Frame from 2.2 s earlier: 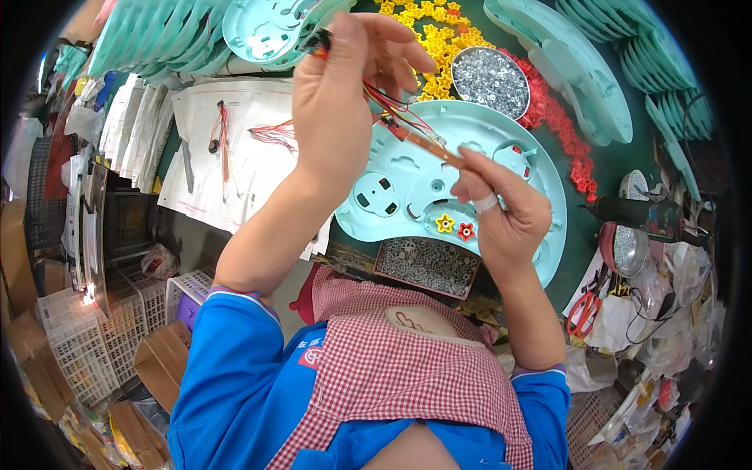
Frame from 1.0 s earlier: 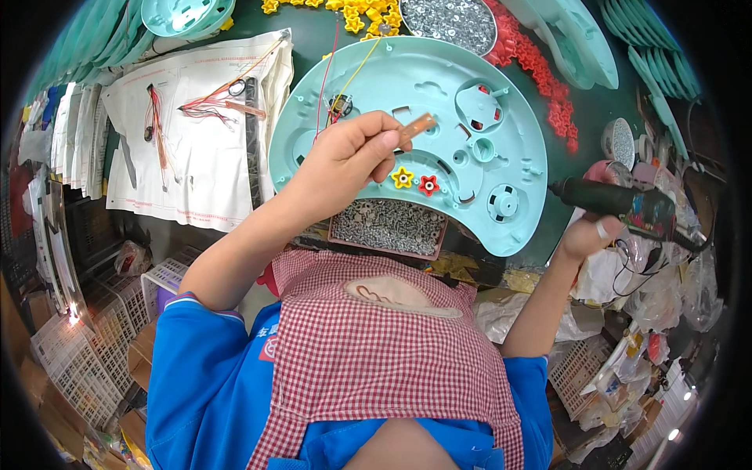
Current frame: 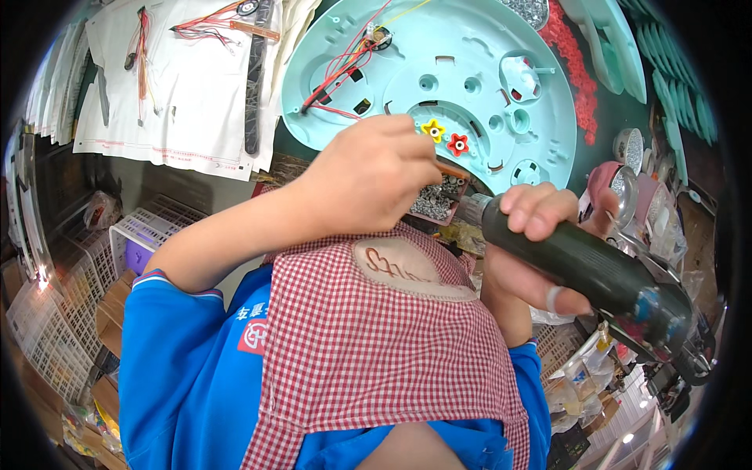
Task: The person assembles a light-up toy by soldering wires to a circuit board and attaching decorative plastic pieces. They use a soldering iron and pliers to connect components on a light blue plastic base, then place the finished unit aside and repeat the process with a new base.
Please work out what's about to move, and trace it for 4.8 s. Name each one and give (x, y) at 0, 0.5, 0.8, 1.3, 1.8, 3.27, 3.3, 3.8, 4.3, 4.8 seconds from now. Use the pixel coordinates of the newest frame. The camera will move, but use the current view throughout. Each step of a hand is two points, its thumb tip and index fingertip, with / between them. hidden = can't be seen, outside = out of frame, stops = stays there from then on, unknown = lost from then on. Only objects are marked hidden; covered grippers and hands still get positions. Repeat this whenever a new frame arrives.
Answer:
wire harness with orange circuit board and buzzer: (447, 168) (467, 101) (477, 109) (480, 131) (468, 139) (448, 138) (448, 139) (454, 145) (464, 149) (452, 146)
dark green electric screwdriver: (582, 268) (603, 255) (611, 239) (616, 242) (621, 235) (590, 140) (590, 143) (623, 211) (620, 212) (600, 202)
left hand: (418, 182)/(430, 178) (446, 144)/(443, 134) (450, 147)/(453, 135) (452, 163)/(456, 151) (455, 126)/(461, 120) (423, 125)/(419, 117) (422, 125)/(418, 116) (438, 148)/(448, 137) (447, 148)/(457, 133) (424, 129)/(420, 128)
right hand: (573, 343)/(609, 183) (608, 342)/(657, 189) (618, 324)/(660, 177) (619, 333)/(664, 174) (625, 310)/(654, 175) (581, 172)/(565, 59) (588, 184)/(572, 61) (638, 303)/(660, 123) (633, 313)/(656, 127) (569, 267)/(579, 95)

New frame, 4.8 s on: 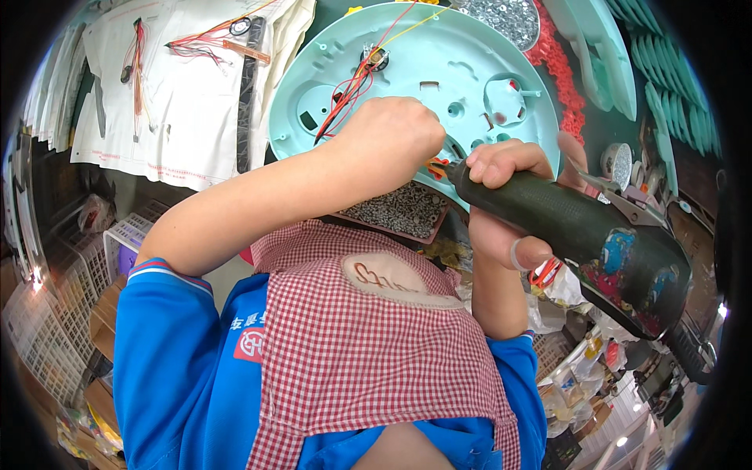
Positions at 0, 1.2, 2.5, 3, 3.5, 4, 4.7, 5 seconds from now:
wire harness with orange circuit board and buzzer: (436, 168) (421, 159) (418, 160) (418, 158) (437, 172) (437, 164) (422, 177) (417, 180)
dark green electric screwdriver: (576, 229) (574, 291) (600, 229) (585, 242) (627, 250) (624, 268) (622, 206) (637, 245)
light blue crescent plastic base: (425, 94) (425, 94) (425, 94) (425, 94) (425, 94) (423, 112) (410, 124) (403, 121)
left hand: (409, 152)/(405, 150) (412, 222)/(419, 208) (359, 68)/(362, 57) (370, 88)/(372, 75) (466, 144)/(473, 134) (482, 139)/(500, 140) (463, 168)/(484, 154) (514, 150)/(532, 139)
right hand: (537, 295)/(560, 123) (580, 376)/(629, 209) (595, 311)/(617, 151) (557, 307)/(587, 153) (626, 312)/(653, 191) (611, 322)/(646, 217) (607, 201)/(615, 153) (635, 301)/(666, 208)

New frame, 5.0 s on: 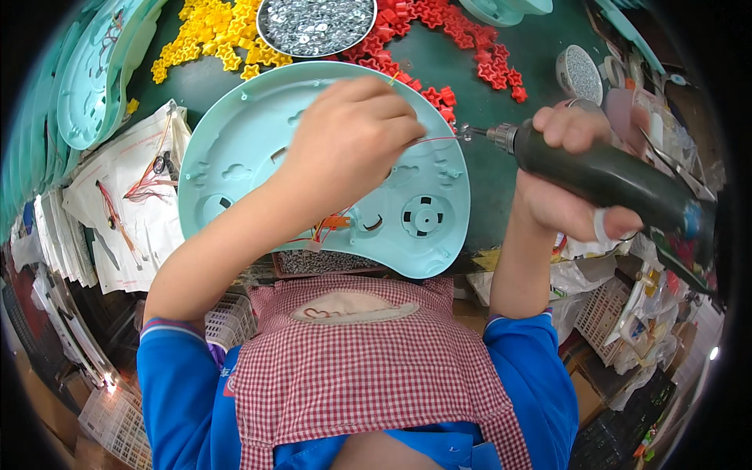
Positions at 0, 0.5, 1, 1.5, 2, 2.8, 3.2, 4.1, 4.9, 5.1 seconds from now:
wire harness with orange circuit board and buzzer: (333, 223) (333, 223) (330, 228) (324, 229) (303, 232) (303, 232) (303, 232) (340, 201) (333, 199) (287, 223)
dark green electric screwdriver: (611, 179) (586, 217) (579, 207) (539, 218) (558, 199) (546, 212) (522, 237) (527, 192) (619, 186) (599, 162)
left hand: (408, 145)/(418, 122) (403, 165)/(399, 150) (396, 165)/(392, 149) (380, 170)/(376, 167) (314, 25)/(309, 26) (367, 196)/(367, 179) (364, 198)/(354, 187) (360, 217)/(352, 187) (332, 194)/(316, 194) (296, 190)/(292, 197)
right hand: (632, 261)/(634, 100) (597, 328)/(617, 109) (592, 323)/(598, 94) (506, 303)/(501, 97) (559, 307)/(554, 72) (570, 334)/(562, 80) (541, 373)/(557, 86) (525, 314)/(501, 54) (649, 229)/(641, 125) (578, 148)/(603, 141)

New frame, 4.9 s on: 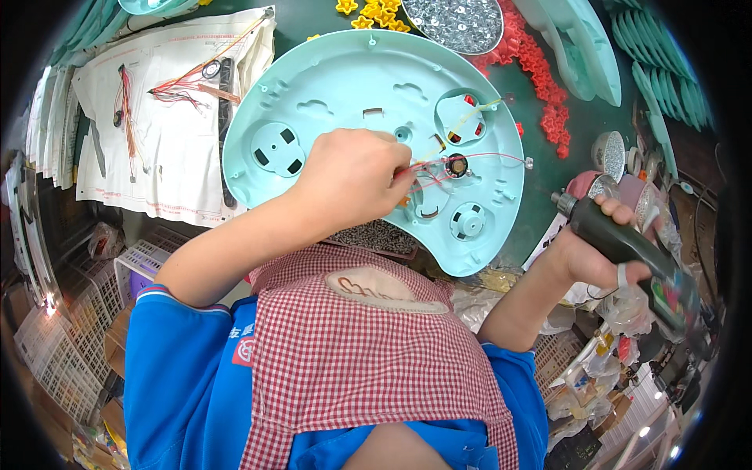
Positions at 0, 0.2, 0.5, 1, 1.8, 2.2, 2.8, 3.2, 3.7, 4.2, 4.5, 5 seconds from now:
wire harness with orange circuit board and buzzer: (423, 176) (374, 181) (359, 177) (379, 194) (391, 163) (381, 174) (362, 179) (353, 183) (359, 183) (368, 182) (373, 184) (375, 183)
dark green electric screwdriver: (625, 247) (609, 225) (609, 212) stops
left hand: (400, 170)/(382, 165) (376, 153)/(361, 158) (354, 164)/(335, 165) (382, 164)/(386, 140) (396, 161)/(375, 156) (375, 141)/(372, 129) (360, 202)/(337, 130) (356, 202)/(337, 133) (357, 202)/(338, 133) (351, 157)/(344, 134) (358, 140)/(357, 136) (341, 140)/(346, 137)
right hand: (642, 281)/(653, 211) (600, 209)/(616, 211) (415, 190)/(422, 164) (388, 145)/(391, 119) (423, 129)/(408, 106) (415, 137)/(395, 116) (384, 145)/(374, 134) (376, 143)/(373, 139) (382, 141)/(379, 137) (392, 139)/(377, 129) (430, 142)/(417, 130) (426, 142)/(402, 123)

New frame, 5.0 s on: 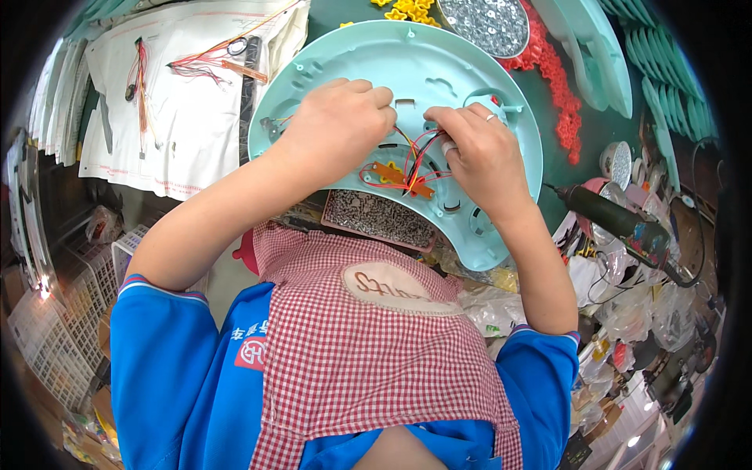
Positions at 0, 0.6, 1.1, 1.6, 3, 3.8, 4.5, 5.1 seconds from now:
wire harness with orange circuit board and buzzer: (408, 172) (406, 173) (412, 175) (410, 174) (408, 174) (379, 162) (359, 148) (346, 146)
left hand: (370, 129)/(375, 126) (373, 132)/(373, 131) (381, 133)/(380, 130) (379, 129)/(380, 129) (385, 127)/(380, 123) (356, 117)/(356, 115) (338, 109)/(342, 109) (326, 107)/(328, 110)
right hand: (453, 138)/(433, 117) (446, 131)/(426, 114) (436, 131)/(422, 116) (449, 165)/(451, 148) (460, 165)/(445, 140) (412, 166)/(412, 132) (632, 243)/(635, 239) (610, 236)/(617, 231)

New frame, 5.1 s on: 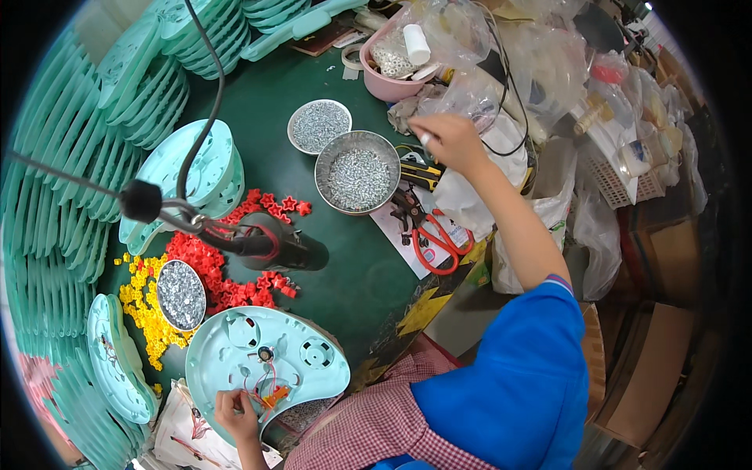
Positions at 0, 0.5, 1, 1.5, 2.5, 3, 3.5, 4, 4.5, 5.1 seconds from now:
wire harness with orange circuit board and buzzer: (270, 391) (267, 393) (275, 384) (286, 377) (285, 383) (286, 383) (288, 381) (287, 378) (282, 380) (278, 388)
red-handled scissors: (432, 234) (425, 235) (447, 229) (344, 369) (228, 391) (228, 397) (230, 408) (230, 436) (250, 393) (429, 224)
left hand: (241, 394)/(241, 396) (240, 394)/(240, 397) (245, 389)/(243, 387) (259, 390)/(256, 388) (251, 389)/(252, 396) (248, 387)/(249, 385) (249, 386)/(249, 383) (249, 384)/(250, 381) (264, 400)/(252, 390) (281, 435)/(254, 420)
right hand: (418, 130)/(411, 120) (443, 233)/(438, 215) (458, 250)/(458, 213) (398, 347)/(348, 328) (251, 356)/(236, 364) (249, 365)/(235, 370) (252, 376)/(233, 378) (240, 404)/(237, 404) (296, 365)/(251, 362) (450, 230)/(436, 201)

